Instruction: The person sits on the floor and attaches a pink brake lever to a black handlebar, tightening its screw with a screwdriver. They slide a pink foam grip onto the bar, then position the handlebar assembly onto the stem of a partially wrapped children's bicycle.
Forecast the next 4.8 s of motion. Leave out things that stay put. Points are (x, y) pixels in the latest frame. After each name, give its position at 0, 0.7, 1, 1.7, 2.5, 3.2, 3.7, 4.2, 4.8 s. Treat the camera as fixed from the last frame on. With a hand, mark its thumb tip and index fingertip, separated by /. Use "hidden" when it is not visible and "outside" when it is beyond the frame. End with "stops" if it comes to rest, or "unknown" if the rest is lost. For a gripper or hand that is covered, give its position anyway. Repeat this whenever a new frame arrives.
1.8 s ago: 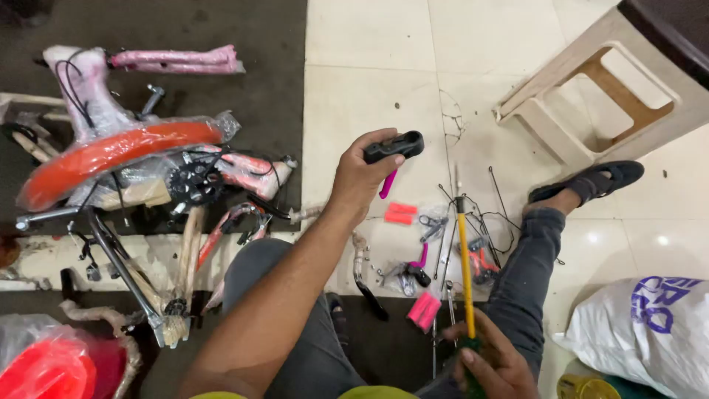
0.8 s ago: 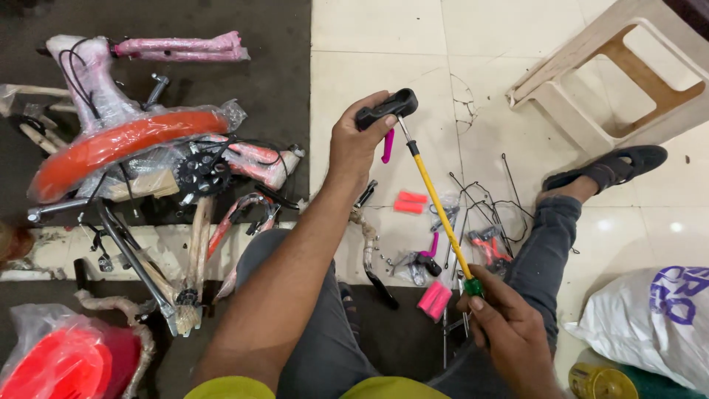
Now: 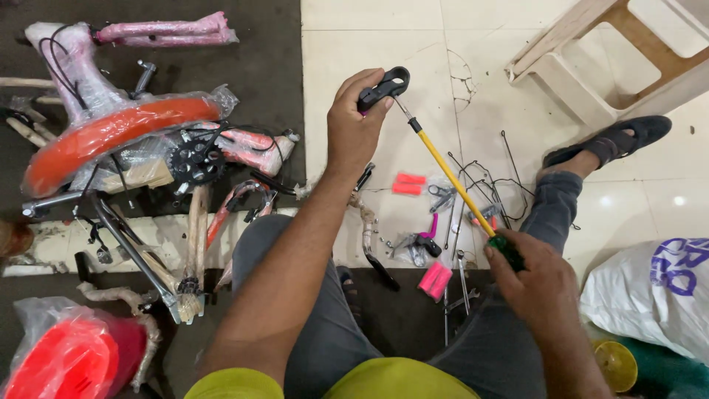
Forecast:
yellow screwdriver with green handle: (456, 184) (469, 182) (471, 186) (471, 192) (400, 255) (425, 258) (444, 236) (425, 204) (423, 254)
pink and black brake lever: (380, 91) (388, 102) (393, 110) (391, 105) (388, 199) (408, 213) (382, 205) stops
pink and black brake lever: (428, 239) (428, 239) (428, 239) (428, 239) (428, 239) (442, 215) (479, 202) (424, 151) (356, 104)
left hand: (390, 101)/(381, 73) (399, 113)/(390, 85) (402, 122)/(395, 92) (398, 116)/(388, 90) (395, 186)/(389, 186) (402, 208)/(397, 207) (396, 189)/(387, 183) (413, 189)/(419, 169) (382, 123)/(367, 105)
right hand: (493, 246)/(502, 231) (503, 228)/(513, 219) (498, 229)/(516, 224) (497, 234)/(512, 232) (413, 267)/(416, 261) (438, 259)/(439, 255) (473, 259)/(473, 244) (443, 209)/(449, 177) (449, 346)/(457, 311)

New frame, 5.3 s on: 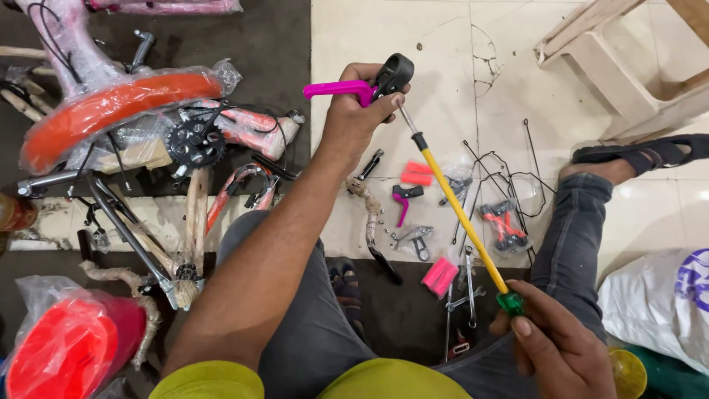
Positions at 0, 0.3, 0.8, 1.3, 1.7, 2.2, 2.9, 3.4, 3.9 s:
yellow screwdriver with green handle: (463, 219) (458, 210) (465, 199) (467, 197) (487, 212) (500, 208) (464, 212) (454, 209) (453, 204)
pink and black brake lever: (373, 86) (379, 92) (378, 95) (382, 100) (411, 106) (415, 109) (393, 100) (395, 99) (395, 93)
left hand: (400, 97)/(386, 74) (406, 104)/(390, 77) (400, 106)/(383, 79) (402, 109)/(384, 84) (399, 107)/(399, 91) (401, 113)/(397, 97) (404, 109)/(384, 94) (399, 104)/(387, 91) (402, 101)/(389, 85)
right hand: (523, 326)/(516, 288) (518, 312)/(509, 278) (507, 282)/(518, 257) (503, 263)/(518, 242) (532, 283)/(541, 258) (549, 290)/(558, 264) (504, 290)/(510, 263) (499, 279)/(497, 260) (494, 285)/(505, 267)

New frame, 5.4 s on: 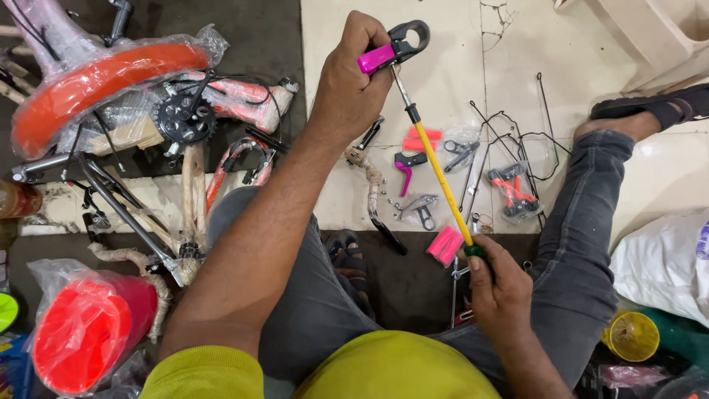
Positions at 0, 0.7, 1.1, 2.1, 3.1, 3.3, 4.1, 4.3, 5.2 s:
yellow screwdriver with green handle: (442, 181) (447, 184) (483, 190) (473, 185) (506, 236) (498, 228) (481, 198) stops
pink and black brake lever: (390, 52) (407, 58) (396, 69) (415, 87) (388, 75) (411, 93) (435, 178) (457, 184) (576, 191)
black handlebar with paper wrapping: (358, 158) (358, 158) (358, 158) (358, 158) (358, 158) (358, 158) (358, 158) (358, 158) (479, 130)
left hand: (389, 59)/(379, 41) (407, 69)/(395, 47) (387, 69)/(385, 45) (403, 86)/(412, 73) (377, 93)/(378, 63) (394, 111)/(401, 82) (428, 189)/(425, 181) (451, 196)/(447, 185) (483, 222)/(465, 194)
right hand: (473, 256)/(477, 237) (476, 266)/(479, 249) (501, 281)/(509, 255) (505, 270)/(507, 246) (532, 253)/(529, 248) (514, 238)/(525, 230) (465, 209)/(469, 190) (453, 188)/(443, 171) (599, 186)/(554, 183)

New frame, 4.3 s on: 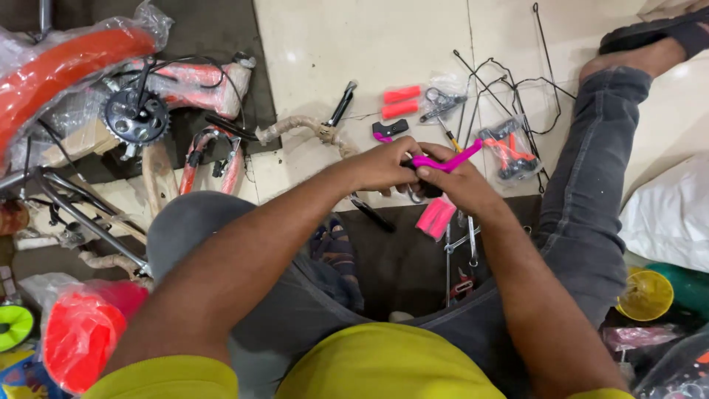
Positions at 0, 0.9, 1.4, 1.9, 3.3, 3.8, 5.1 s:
pink and black brake lever: (425, 164) (543, 175) (642, 250) (659, 280) (301, 100) (329, 116) (79, 65)
black handlebar with paper wrapping: (329, 135) (339, 144) (306, 218) (319, 271) (293, 246) (309, 253) (247, 107)
left hand: (420, 179)/(417, 165) (439, 220)/(419, 188) (462, 299)/(417, 254) (481, 326)/(427, 290) (345, 173)/(347, 163) (367, 180)/(365, 163) (139, 18)/(163, 49)
right hand: (419, 172)/(411, 149) (569, 168)/(519, 167) outside/(606, 247) outside/(569, 251) (325, 95)/(304, 101) (370, 117)/(337, 129) (387, 152)/(379, 134)

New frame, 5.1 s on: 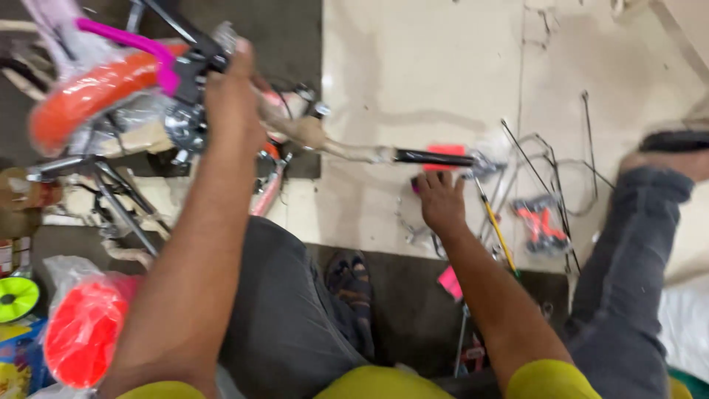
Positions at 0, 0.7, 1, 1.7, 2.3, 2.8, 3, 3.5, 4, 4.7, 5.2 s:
pink and black brake lever: (419, 184) (569, 230) (577, 240) (486, 261) (486, 228) (518, 186) (503, 143) (481, 152) (468, 157) (465, 179) (470, 201)
pink and black brake lever: (177, 75) (183, 107) (138, 179) (155, 183) (173, 187) (159, 173) (147, 143) (138, 149) (128, 149) (152, 154) (148, 181)
black handlebar with paper wrapping: (307, 133) (334, 159) (304, 193) (373, 226) (276, 206) (277, 197) (283, 171) (276, 170) (273, 172) (283, 188) (282, 211)
left hand: (240, 44)/(251, 72) (234, 74)/(245, 91) (173, 144)/(198, 153) (391, 255)/(375, 232) (388, 228)/(363, 208) (393, 210)/(363, 194) (400, 201)/(368, 181) (398, 195)/(366, 176) (397, 202)/(366, 181) (400, 223)/(372, 203) (406, 242)/(379, 224)
right hand: (425, 194)/(420, 176) (598, 229)/(550, 217) (622, 238)/(550, 222) (509, 271)/(451, 232) (516, 239)/(476, 212) (553, 171)/(508, 170) (537, 121)/(488, 131) (513, 134)/(471, 163) (497, 137)/(454, 164) (482, 159)/(444, 182) (483, 195)/(452, 205)

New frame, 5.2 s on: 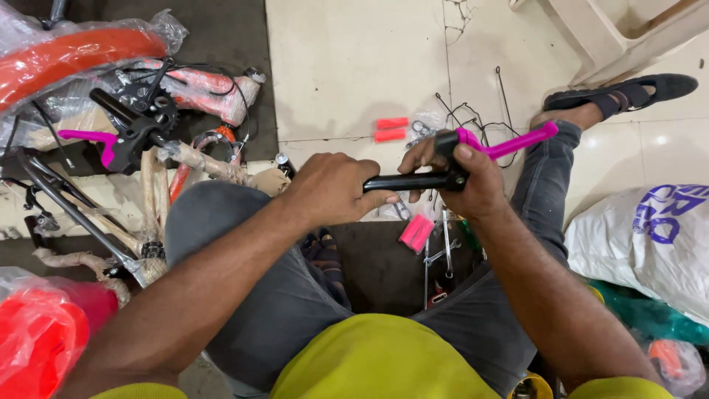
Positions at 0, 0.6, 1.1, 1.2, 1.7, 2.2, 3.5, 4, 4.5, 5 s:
pink and black brake lever: (459, 149) (466, 142) (450, 92) (423, 111) (421, 86) (450, 58) (338, 126) (364, 121) (416, 130) (413, 165)
pink and black brake lever: (122, 145) (129, 151) (113, 157) (134, 162) (151, 161) (267, 151) (272, 145) (214, 109) (112, 71) (25, 32)
black handlebar with paper wrapping: (269, 181) (272, 185) (261, 173) (272, 171) (270, 175) (371, 144) (341, 197) (297, 167) (282, 134) (259, 122)
left hand: (395, 202)/(366, 190) (399, 201)/(370, 189) (391, 170)/(363, 163) (399, 171)/(368, 161) (400, 157)/(371, 154) (398, 167)/(401, 140) (380, 157)/(376, 152) (385, 135)/(367, 132) (374, 138)/(368, 122) (366, 135)/(352, 131)
right hand: (467, 146)/(435, 163) (490, 144)/(418, 122) (613, 77)/(543, 43) (508, 90)/(442, 44) (442, 129)/(429, 102) (485, 96)/(454, 74) (345, 167)/(313, 120) (480, 73)/(450, 103) (611, 81)/(537, 57) (411, 159)/(405, 108)

